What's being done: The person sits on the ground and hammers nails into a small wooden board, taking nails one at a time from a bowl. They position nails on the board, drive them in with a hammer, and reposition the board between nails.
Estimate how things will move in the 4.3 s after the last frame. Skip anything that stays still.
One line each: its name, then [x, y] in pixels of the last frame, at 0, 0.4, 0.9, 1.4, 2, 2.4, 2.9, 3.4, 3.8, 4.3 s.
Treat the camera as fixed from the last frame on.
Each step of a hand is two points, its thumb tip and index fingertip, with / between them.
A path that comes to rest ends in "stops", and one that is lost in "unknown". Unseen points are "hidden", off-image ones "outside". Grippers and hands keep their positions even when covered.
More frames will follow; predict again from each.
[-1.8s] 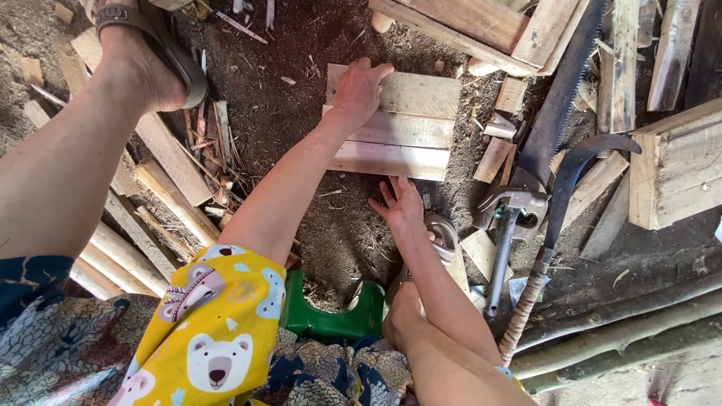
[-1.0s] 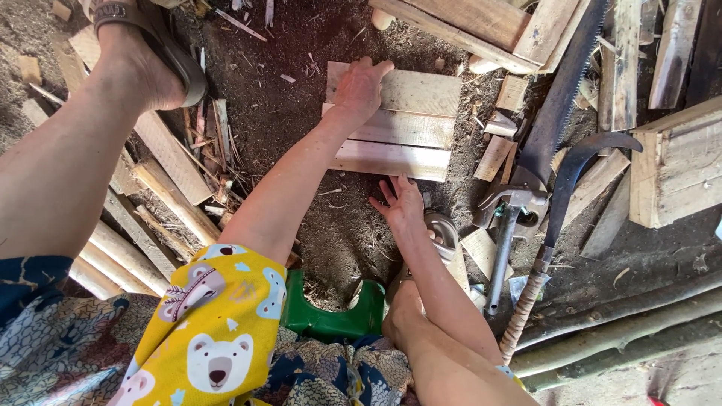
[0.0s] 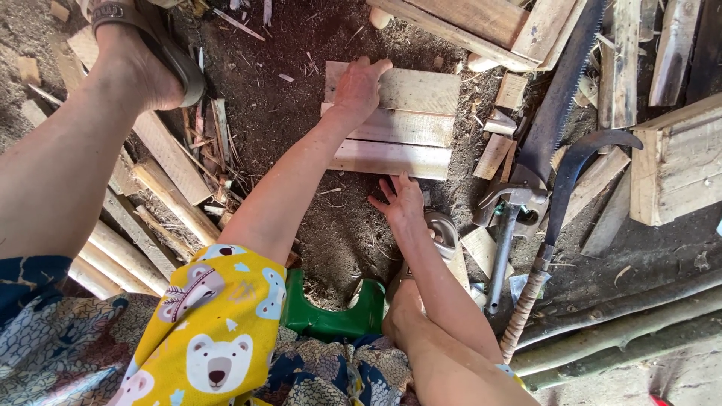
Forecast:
left hand: [375, 84]/[389, 65] [375, 84]/[390, 65] [374, 83]/[389, 64] [379, 152]/[380, 144] [374, 156]/[379, 148] [375, 132]/[378, 105] [369, 129]/[373, 86] [372, 136]/[374, 87] [379, 151]/[374, 88] [378, 152]/[375, 88]

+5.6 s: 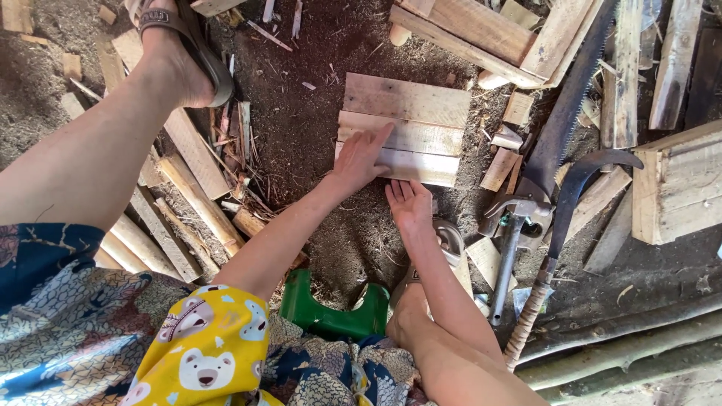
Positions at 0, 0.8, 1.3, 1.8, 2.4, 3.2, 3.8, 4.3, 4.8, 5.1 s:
left hand: [388, 170]/[390, 121] [425, 82]/[416, 75] [415, 86]/[414, 81] stops

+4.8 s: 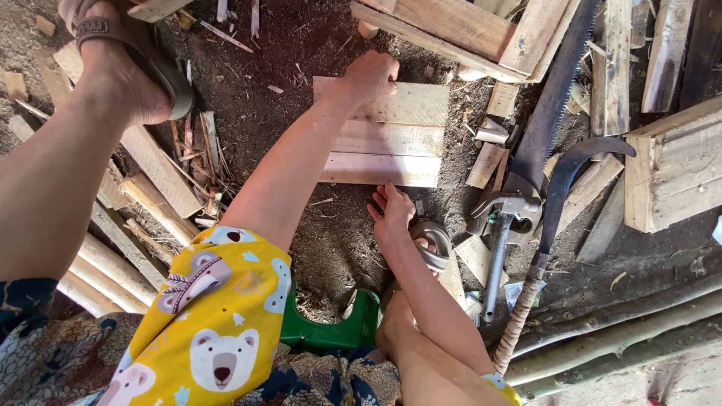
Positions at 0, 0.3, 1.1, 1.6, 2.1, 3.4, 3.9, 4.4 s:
left hand: [388, 89]/[390, 82] [389, 90]/[390, 82] [380, 105]/[384, 106] [362, 157]/[361, 155] [382, 176]/[382, 173] [381, 172]/[379, 167] stops
right hand: [390, 184]/[388, 187] [390, 185]/[388, 188] [401, 211]/[399, 217] [450, 255]/[445, 256] [486, 270]/[485, 270] [391, 194]/[386, 196] [403, 190]/[399, 197] [395, 194]/[394, 191]

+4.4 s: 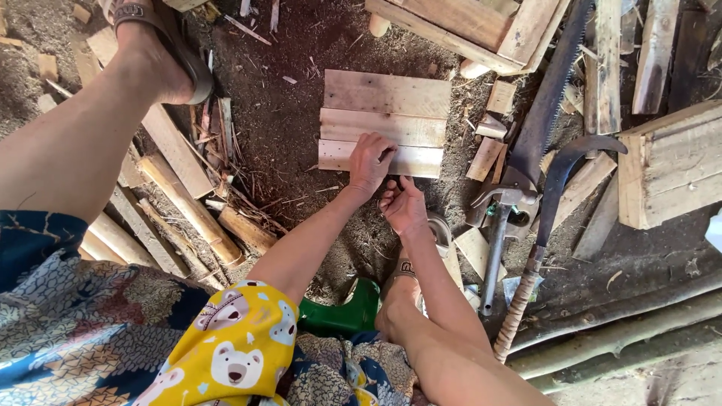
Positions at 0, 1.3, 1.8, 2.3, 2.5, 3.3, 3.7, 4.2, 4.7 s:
claw hammer with metal handle: [500, 229] [500, 229] [500, 215] [423, 176] [413, 173] [424, 163] [422, 174] [431, 178] [433, 179]
left hand: [393, 154]/[393, 147] [394, 156]/[393, 152] [391, 154]/[394, 155] [388, 155]/[392, 150] [388, 155]/[392, 141] [387, 152]/[389, 142] [382, 153]/[392, 138] [385, 157]/[398, 108] [376, 177]/[397, 113]
right hand: [402, 176]/[401, 174] [409, 182]/[404, 181] [489, 225]/[506, 224] [419, 185]/[425, 179] [411, 179]/[416, 177] [419, 176]/[423, 173] [421, 182]/[422, 179] [427, 185]/[429, 184] [428, 185]/[430, 182]

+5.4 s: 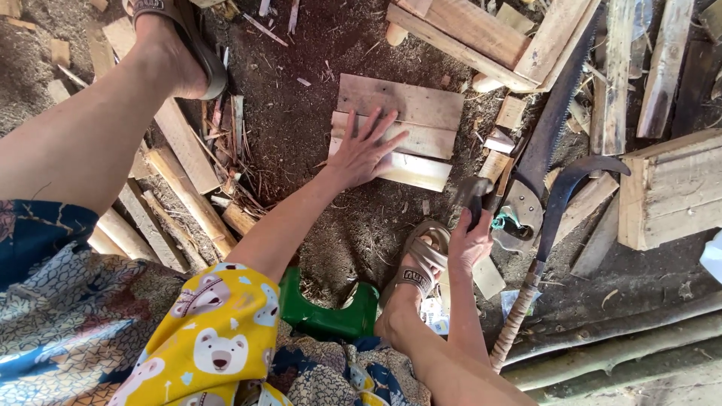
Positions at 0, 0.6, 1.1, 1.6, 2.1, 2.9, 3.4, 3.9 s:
claw hammer with metal handle: [473, 206] [464, 206] [463, 206] [463, 204] [470, 204] [436, 186] [430, 184] [435, 192]
left hand: [393, 166]/[407, 129] [377, 182]/[387, 147] [379, 183]/[388, 145] [380, 183]/[389, 146] stops
right hand: [468, 209]/[471, 211] [460, 208]/[468, 214] [457, 209]/[468, 213] [457, 208]/[467, 212] [467, 208]/[471, 211] [432, 182]/[433, 176] [432, 181]/[433, 172] [433, 187]/[434, 178]

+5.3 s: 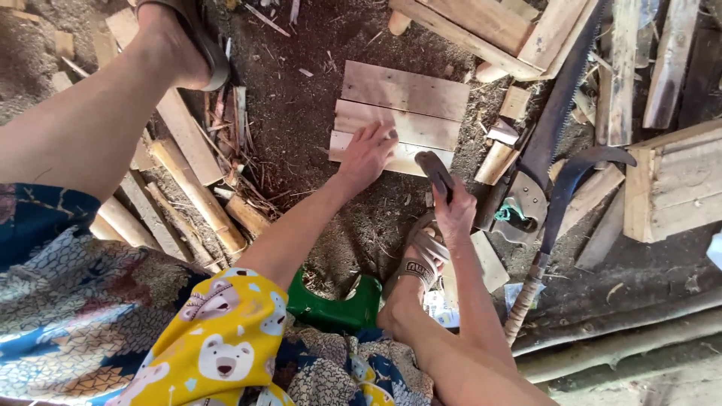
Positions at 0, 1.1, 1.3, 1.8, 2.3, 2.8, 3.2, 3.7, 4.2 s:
claw hammer with metal handle: [440, 182] [428, 172] [471, 180] [483, 215] [511, 236] [507, 247] stops
left hand: [393, 155]/[394, 140] [376, 163]/[394, 140] [372, 163]/[404, 144] [369, 164]/[406, 149] [350, 138]/[338, 110] [338, 132]/[332, 119] [335, 130]/[333, 122] [334, 130]/[332, 123] [325, 115]/[314, 113]
right hand: [441, 184]/[443, 176] [428, 179]/[434, 176] [455, 191]/[458, 192] [480, 216]/[486, 216] [511, 239]/[522, 242] [457, 160]/[460, 151] [456, 151]/[457, 151] [453, 151]/[454, 151] [458, 154]/[459, 151]

